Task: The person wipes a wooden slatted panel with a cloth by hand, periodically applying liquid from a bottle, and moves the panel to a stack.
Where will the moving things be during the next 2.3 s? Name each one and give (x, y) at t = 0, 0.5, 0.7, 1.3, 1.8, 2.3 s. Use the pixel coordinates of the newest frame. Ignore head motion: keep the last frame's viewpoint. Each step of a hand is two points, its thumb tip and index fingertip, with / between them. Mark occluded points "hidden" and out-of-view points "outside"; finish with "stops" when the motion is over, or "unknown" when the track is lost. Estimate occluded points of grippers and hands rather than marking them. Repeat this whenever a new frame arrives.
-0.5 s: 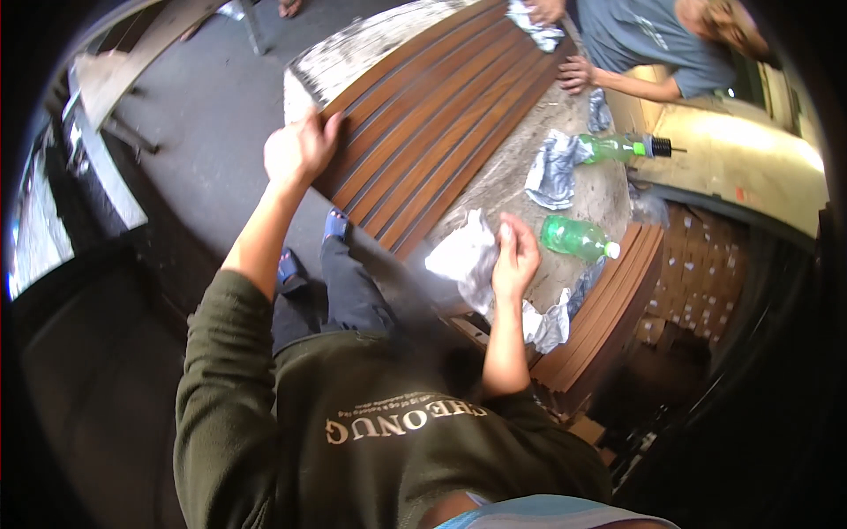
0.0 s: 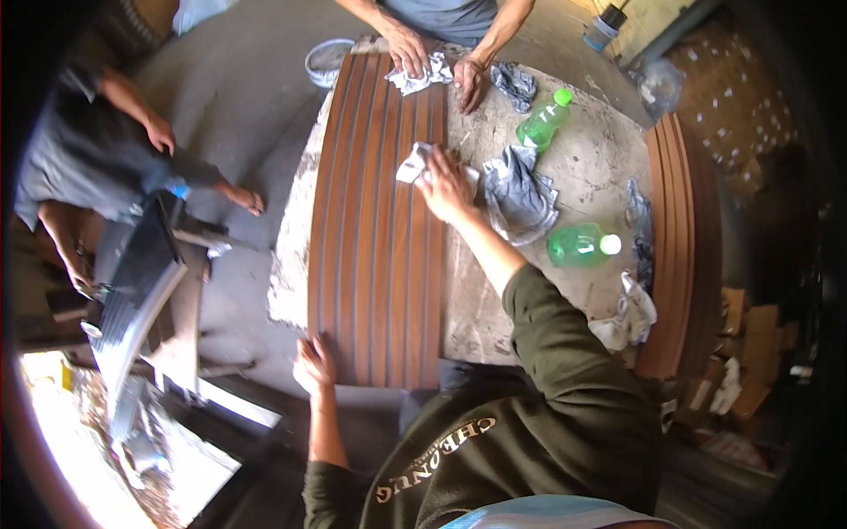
brown slatted wooden panel: (379, 218) (379, 218) (379, 218) (370, 205) (356, 205) (314, 221)
white wiping cloth: (429, 167) (426, 135) (417, 175) (426, 245) (390, 294) (250, 405)
left hand: (316, 336)/(311, 349) (314, 329)/(308, 343) (318, 330)/(314, 341) (343, 342)/(352, 336) (313, 351)/(314, 340) (290, 396)/(266, 385)
right hand: (418, 180)/(430, 151) (409, 142)/(425, 120) (411, 188)/(415, 158) (480, 229)/(443, 208) (400, 292)/(384, 279) (274, 447)/(240, 427)

